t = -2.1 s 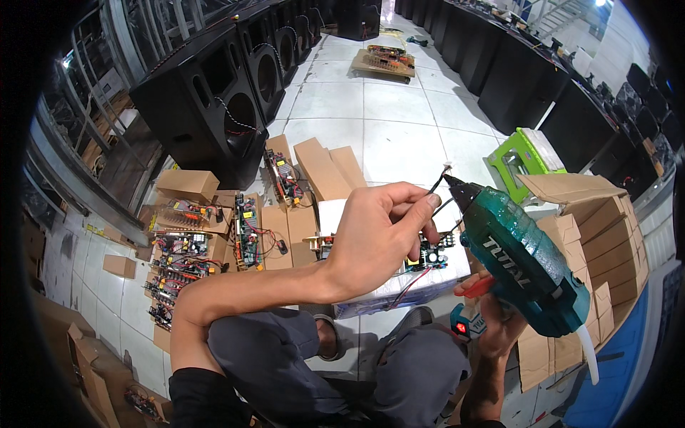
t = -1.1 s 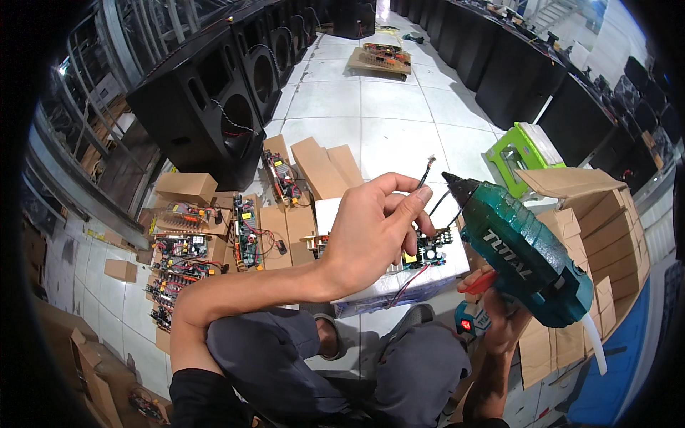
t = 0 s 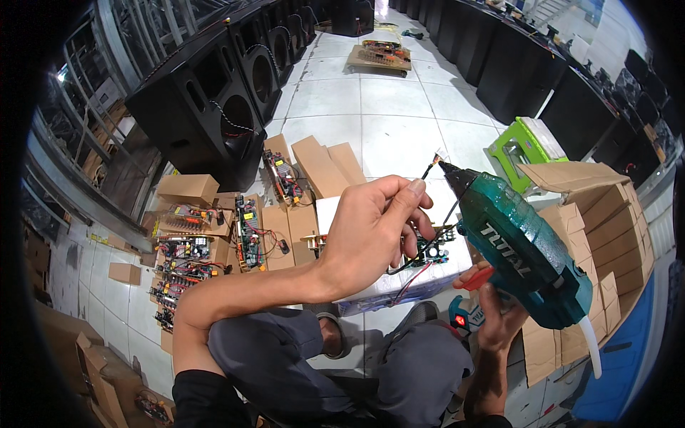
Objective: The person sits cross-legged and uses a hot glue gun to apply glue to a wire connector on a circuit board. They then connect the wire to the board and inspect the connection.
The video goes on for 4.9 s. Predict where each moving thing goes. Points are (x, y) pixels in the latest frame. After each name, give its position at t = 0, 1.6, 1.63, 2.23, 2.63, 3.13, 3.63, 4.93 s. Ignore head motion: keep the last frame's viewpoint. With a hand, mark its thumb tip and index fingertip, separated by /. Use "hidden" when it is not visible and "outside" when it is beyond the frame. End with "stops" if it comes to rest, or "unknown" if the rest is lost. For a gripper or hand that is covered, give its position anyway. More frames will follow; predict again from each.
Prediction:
teal hot glue gun: (520, 246) (519, 254) (520, 253) (526, 250) (534, 247) (532, 252) (533, 253) (526, 257)
black wire with white connector: (425, 174) (430, 190) stops
left hand: (419, 186)/(426, 212) (429, 203)/(430, 216) (429, 203)/(429, 217) (434, 206)/(430, 220) (434, 209)/(429, 222) (434, 207)/(429, 221) stops
right hand: (483, 283)/(481, 262) (483, 288)/(482, 276) (485, 286)/(483, 275) (487, 286)/(496, 258) (497, 288)/(503, 257) (498, 292)/(501, 264) (496, 292)/(500, 265) (493, 296)/(497, 265)

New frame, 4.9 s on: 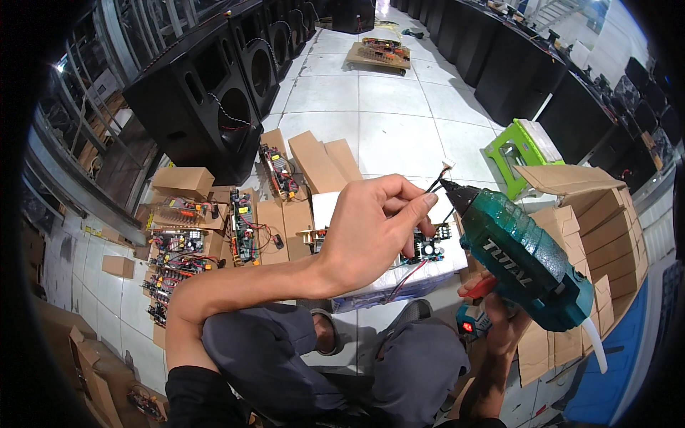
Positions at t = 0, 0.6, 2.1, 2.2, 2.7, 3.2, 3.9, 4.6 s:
teal hot glue gun: (522, 257) (516, 246) (513, 239) (513, 239) (517, 238) stops
black wire with white connector: (432, 187) (418, 164) (423, 168) stops
left hand: (432, 199)/(430, 213) (416, 177)/(425, 199) (421, 177)/(428, 212) stops
right hand: (489, 294)/(494, 264) (472, 290)/(479, 250) (475, 276)/(479, 250) (476, 276)/(480, 250) (476, 274)/(476, 257) stops

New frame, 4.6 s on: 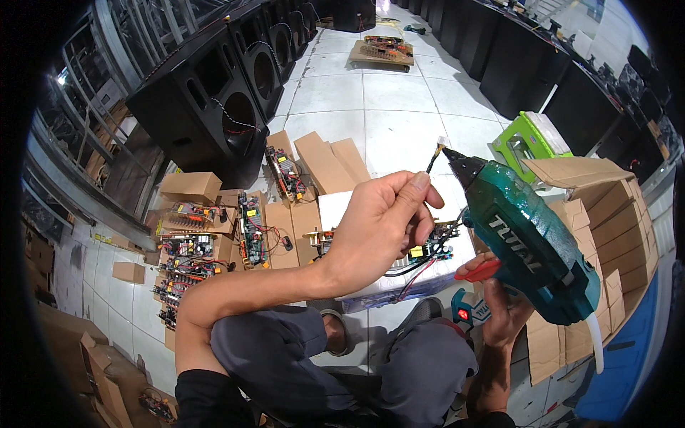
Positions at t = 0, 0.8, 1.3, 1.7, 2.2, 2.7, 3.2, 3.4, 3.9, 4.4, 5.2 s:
teal hot glue gun: (528, 238) (530, 241) (532, 240) (531, 239) (529, 247) (532, 246) (544, 242) (545, 244) stops
black wire with white connector: (429, 167) (431, 169) (433, 171) (433, 172) (434, 175) (437, 179) (443, 179) (443, 180) (445, 183) stops
left hand: (425, 176)/(435, 210) (429, 181)/(438, 210) (431, 184)/(440, 209) (431, 186)/(441, 209) (434, 188)/(442, 210) (437, 191)/(443, 209) (431, 189)/(443, 201) (431, 193)/(441, 205) (439, 200)/(442, 207) stops
right hand: (488, 275)/(485, 256) (488, 278)/(486, 259) (489, 279)/(487, 260) (490, 279)/(489, 259) (490, 283)/(492, 259) (493, 286)/(493, 261) (503, 284)/(510, 253) (504, 286)/(510, 254) (500, 284)/(503, 256) (505, 290)/(512, 257) (505, 287)/(511, 255)

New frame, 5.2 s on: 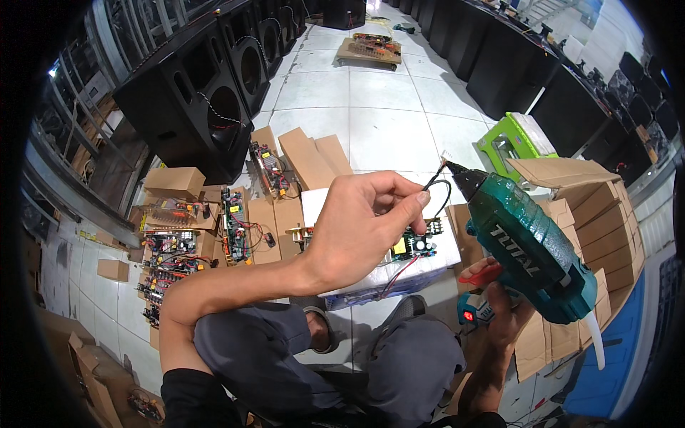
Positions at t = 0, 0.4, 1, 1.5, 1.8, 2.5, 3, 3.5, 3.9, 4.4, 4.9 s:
right hand: (490, 284)/(496, 252) (490, 286)/(496, 254) (486, 286)/(495, 254) (486, 287)/(492, 257) (486, 286)/(492, 257) (488, 286)/(490, 260) (490, 288)/(493, 263) (487, 289)/(495, 264) (487, 292)/(495, 266) (485, 292)/(491, 266) (483, 288)/(482, 269)

